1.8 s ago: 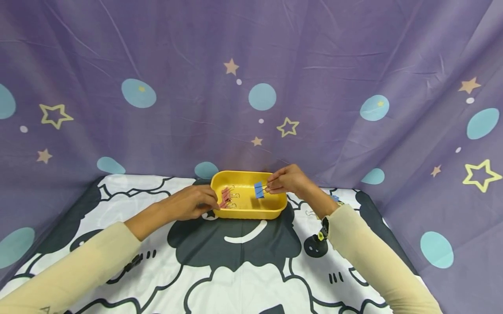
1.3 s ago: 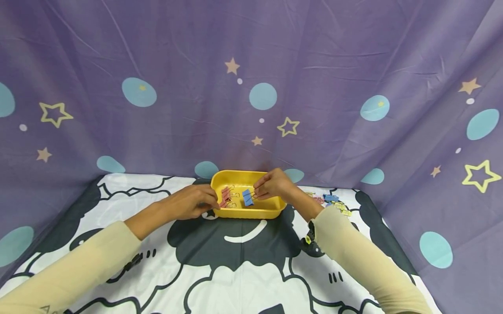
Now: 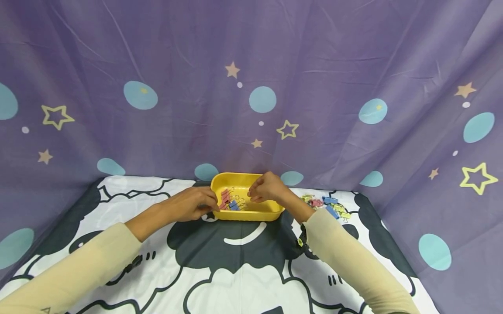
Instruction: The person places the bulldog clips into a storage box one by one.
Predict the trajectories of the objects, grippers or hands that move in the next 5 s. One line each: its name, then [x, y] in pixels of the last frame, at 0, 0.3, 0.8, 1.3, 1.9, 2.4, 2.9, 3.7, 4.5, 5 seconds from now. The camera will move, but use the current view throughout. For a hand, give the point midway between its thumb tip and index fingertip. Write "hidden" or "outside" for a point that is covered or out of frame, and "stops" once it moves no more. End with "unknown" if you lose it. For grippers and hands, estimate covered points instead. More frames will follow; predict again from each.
right hand: [243, 194] [246, 194] [255, 191] [269, 189] [280, 191] [285, 192] [294, 193] [314, 200] [329, 204] [338, 208]

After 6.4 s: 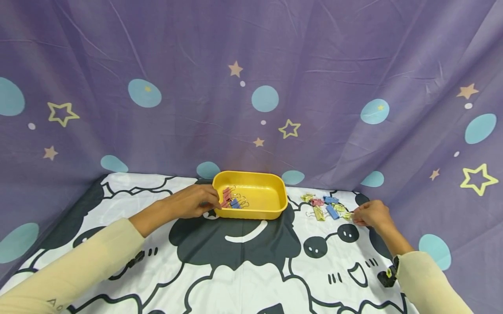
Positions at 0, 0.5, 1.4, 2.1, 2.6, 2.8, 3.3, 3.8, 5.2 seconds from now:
yellow bulldog clip: [347, 216] [347, 219] [347, 220] [348, 223] [347, 225] [346, 225] [349, 221] [349, 215] [327, 201]
right hand: [348, 216] [348, 216] [348, 217] [349, 220] [348, 221] [347, 221] [350, 217] [351, 212] [327, 197]

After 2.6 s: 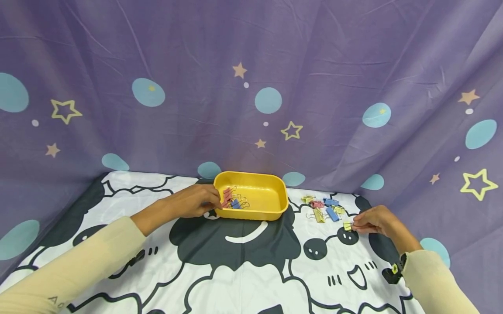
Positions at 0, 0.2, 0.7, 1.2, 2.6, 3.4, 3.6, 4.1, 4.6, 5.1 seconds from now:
yellow bulldog clip: [347, 227] [346, 227] [350, 223] [350, 217] [328, 203] [308, 198] [302, 196] [291, 192] [279, 188] [270, 189]
right hand: [348, 223] [347, 223] [350, 220] [351, 214] [328, 199] [308, 192] [303, 191] [291, 188] [279, 185] [269, 184]

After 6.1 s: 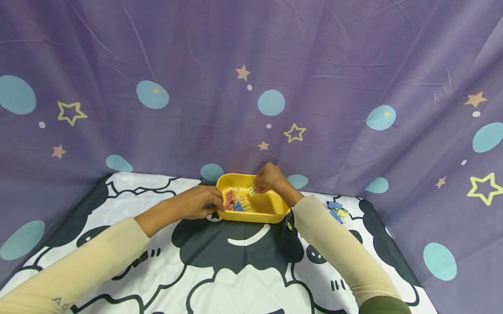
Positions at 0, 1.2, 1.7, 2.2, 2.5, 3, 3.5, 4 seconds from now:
yellow bulldog clip: [251, 191] [241, 199] stops
right hand: [249, 184] [253, 185] [258, 185] [269, 184] [276, 184] [284, 186] [291, 190] [301, 196]

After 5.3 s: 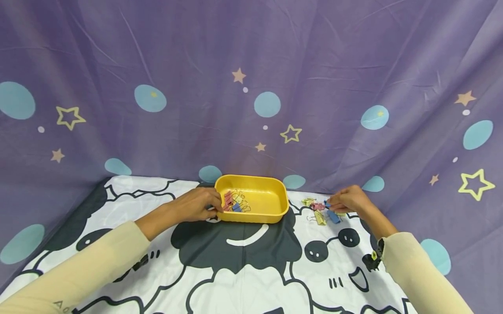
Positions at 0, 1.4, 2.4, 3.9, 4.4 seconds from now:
yellow bulldog clip: hidden [342, 213] [343, 215] [341, 201] [330, 195]
right hand: [323, 201] [346, 211] [347, 213] [346, 200] [334, 193]

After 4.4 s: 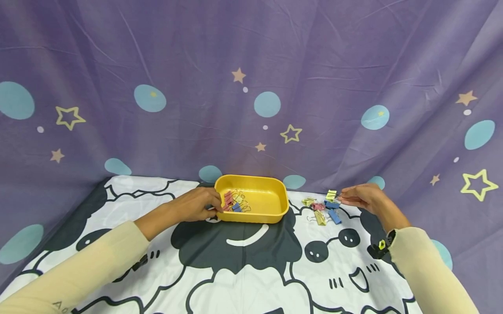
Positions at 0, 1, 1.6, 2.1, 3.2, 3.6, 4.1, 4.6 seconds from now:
yellow bulldog clip: [331, 195] [301, 187] [284, 185] [274, 186] [262, 197] [256, 204] [246, 207] [246, 208]
right hand: [334, 193] [305, 183] [289, 180] [279, 181] [264, 191] [257, 197] [249, 200] [259, 194]

